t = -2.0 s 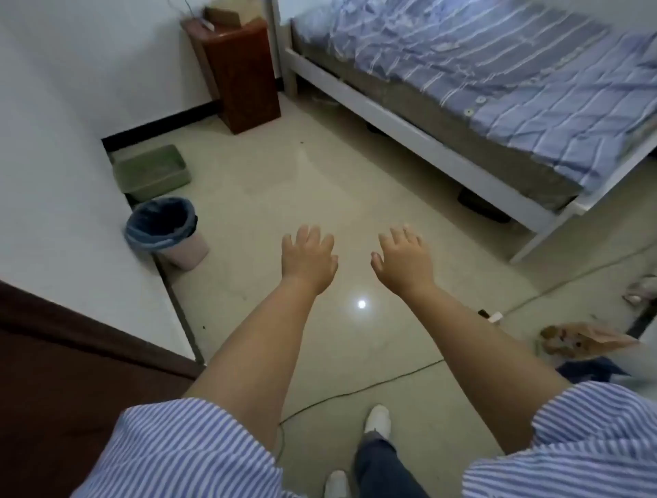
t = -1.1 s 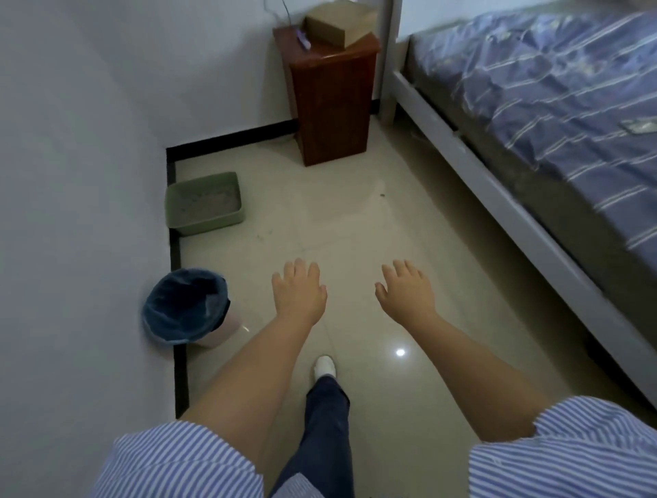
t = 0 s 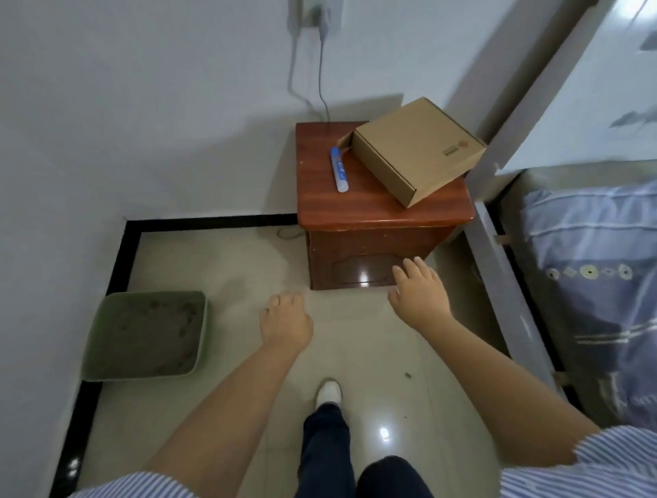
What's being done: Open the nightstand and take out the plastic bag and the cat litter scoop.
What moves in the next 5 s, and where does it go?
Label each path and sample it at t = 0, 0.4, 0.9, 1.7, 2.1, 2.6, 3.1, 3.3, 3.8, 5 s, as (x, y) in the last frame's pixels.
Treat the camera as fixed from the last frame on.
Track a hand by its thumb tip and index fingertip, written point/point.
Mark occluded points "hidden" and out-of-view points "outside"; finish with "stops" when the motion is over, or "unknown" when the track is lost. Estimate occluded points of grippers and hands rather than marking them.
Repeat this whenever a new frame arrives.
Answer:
red-brown wooden nightstand door: (368, 269) (368, 269) (345, 271) (389, 298) (412, 316) (434, 307) (437, 283) stops
white slotted litter scoop: hidden hidden hidden hidden hidden (377, 249) (377, 249) (377, 249) (377, 249) (354, 244)
left hand: (305, 311)/(298, 296) (317, 267)/(310, 251) (315, 262)/(311, 245) (336, 336)/(340, 319) (351, 331)/(355, 314) (461, 296)/(473, 282) (393, 293)/(397, 277) (352, 294)/(355, 277) (331, 281)/(333, 266) (345, 270)/(342, 272)
right hand: (389, 282)/(393, 259) (371, 251)/(365, 222) (368, 235)/(360, 218) (365, 293)/(369, 300) (410, 325)/(411, 327) (484, 333)/(484, 334) (433, 309)/(430, 305) (386, 318)/(383, 310) (367, 270)/(369, 269) (365, 247)/(367, 241)

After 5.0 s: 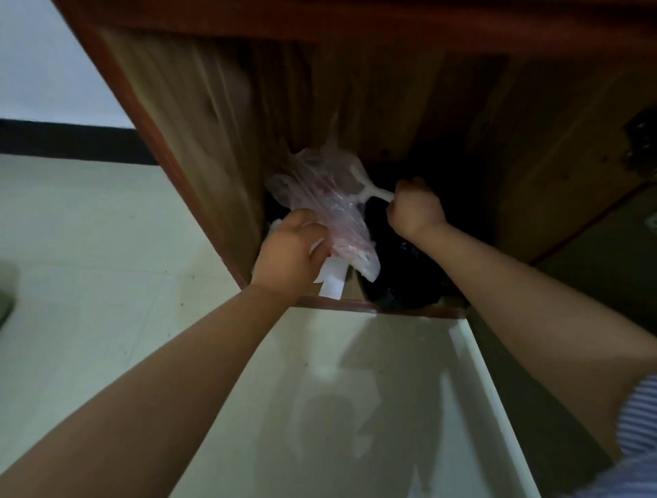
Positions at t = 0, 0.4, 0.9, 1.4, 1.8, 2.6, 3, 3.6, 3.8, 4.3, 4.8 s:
red-brown wooden nightstand door: (575, 318) (575, 318) (575, 318) (575, 318) (575, 318) (575, 318) (651, 411) (495, 412) (437, 406) (351, 251) outside
translucent plastic bag with red print: (326, 205) (226, 339) outside outside outside stops
white slotted litter scoop: (364, 188) (273, 296) outside outside outside hidden hidden hidden hidden outside outside
left hand: (328, 245)/(320, 254) (207, 345)/(201, 348) outside outside outside (536, 407)/(549, 251) unknown
right hand: (392, 200)/(398, 188) (312, 362)/(322, 352) outside/(24, 488) outside outside unknown

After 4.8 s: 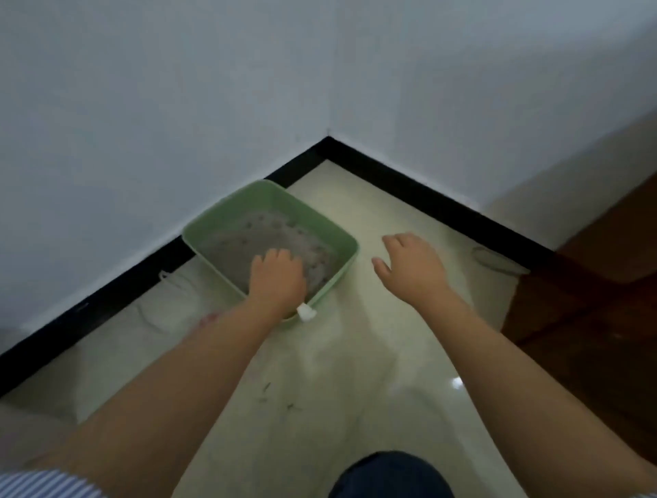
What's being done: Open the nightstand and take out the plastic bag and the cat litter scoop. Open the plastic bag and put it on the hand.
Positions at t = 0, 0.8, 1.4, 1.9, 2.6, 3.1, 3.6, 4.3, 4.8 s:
translucent plastic bag with red print: (197, 323) (197, 323) (193, 387) (221, 371) (164, 363) (157, 372) (165, 384) (171, 376) (172, 361)
left hand: (298, 271)/(292, 262) (181, 345)/(170, 341) (139, 359)/(140, 373) (162, 359)/(161, 359) (114, 403)/(112, 398) (107, 386)/(119, 401) (126, 385)/(121, 399) (142, 408)/(143, 405) (148, 428)/(160, 416)
right hand: (375, 252)/(384, 236) (203, 301)/(199, 293) (183, 352)/(197, 352) (190, 356)/(181, 371) (206, 306)/(197, 314) (180, 333)/(151, 314) (207, 351)/(185, 345) (195, 352)/(198, 353) (214, 315)/(208, 319)

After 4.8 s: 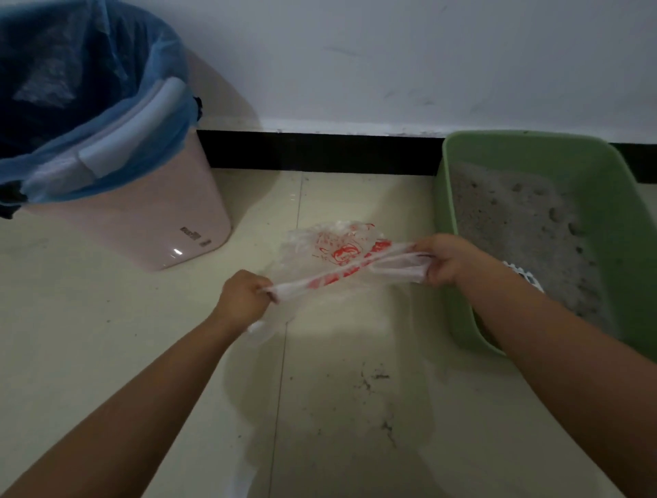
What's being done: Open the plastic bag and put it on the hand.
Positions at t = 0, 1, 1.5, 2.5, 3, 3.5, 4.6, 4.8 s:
translucent plastic bag with red print: (339, 262) (345, 261) (345, 268) (325, 318) (335, 246) (341, 277) (329, 277) (334, 292)
left hand: (270, 298)/(285, 298) (257, 240)/(286, 232) (224, 242)/(254, 248) (327, 278)/(330, 282) (265, 249)/(279, 259) (267, 233)/(249, 212) (261, 241)/(267, 260) (257, 243)/(253, 249)
right hand: (410, 255)/(406, 253) (434, 224)/(435, 235) (397, 250)/(400, 253) (345, 322)/(351, 329) (393, 245)/(398, 249) (381, 258)/(374, 256) (371, 313)/(390, 310) (382, 329)/(398, 318)

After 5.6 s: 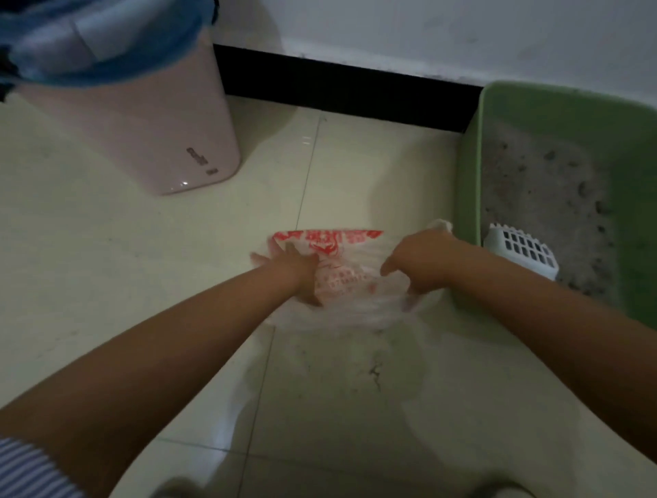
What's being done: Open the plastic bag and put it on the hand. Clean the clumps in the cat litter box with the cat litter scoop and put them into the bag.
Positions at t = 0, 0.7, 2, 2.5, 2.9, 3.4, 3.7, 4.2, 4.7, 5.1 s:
translucent plastic bag with red print: (344, 279) (353, 291) (346, 269) (362, 243) (346, 224) stops
white slotted litter scoop: (524, 257) (524, 257) (524, 257) (524, 257) (526, 269) (564, 218) (639, 215) outside (635, 251) (600, 276)
left hand: (318, 306)/(316, 252) (331, 299)/(340, 297) (313, 296)/(329, 264) (321, 235)/(335, 208) (430, 241)/(415, 237) (491, 244)/(466, 238) (486, 252)/(468, 248) stops
right hand: (395, 303)/(372, 266) (386, 306)/(373, 297) (387, 285)/(370, 242) (397, 241)/(393, 214) (515, 288)/(539, 279) (575, 246)/(591, 241) (648, 238)/outside outside outside (633, 292)/outside

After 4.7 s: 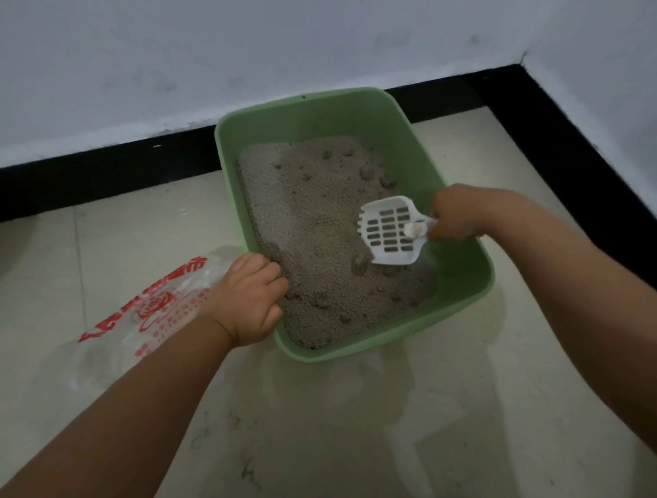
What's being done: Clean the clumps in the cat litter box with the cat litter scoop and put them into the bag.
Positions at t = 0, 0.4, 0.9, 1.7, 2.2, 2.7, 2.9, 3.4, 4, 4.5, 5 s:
translucent plastic bag with red print: (142, 323) (142, 323) (142, 323) (142, 323) (142, 323) (142, 323) (142, 323) (142, 323) (165, 359) (175, 350) (144, 334)
white slotted litter scoop: (398, 230) (388, 262) (394, 283) (343, 271) (352, 241) (349, 223) (347, 224) (344, 221) (196, 308) (232, 238) (392, 250)
left hand: (277, 299)/(267, 297) (278, 303)/(268, 298) (279, 300)/(270, 297) (279, 297)/(269, 297) (278, 297)/(269, 298) (277, 297)/(267, 298) (274, 298)/(266, 299) (251, 293)/(247, 275) (94, 330)/(88, 342) (104, 316)/(104, 293) (281, 321)/(268, 324)
right hand: (427, 230)/(450, 235) (419, 261)/(440, 264) (437, 277)/(443, 280) (354, 282)/(376, 284) (372, 256)/(397, 264) (365, 243)/(398, 253) (364, 246)/(392, 258) (359, 246)/(381, 261) (225, 319)/(225, 306) (274, 257)/(276, 261) (399, 258)/(432, 279)

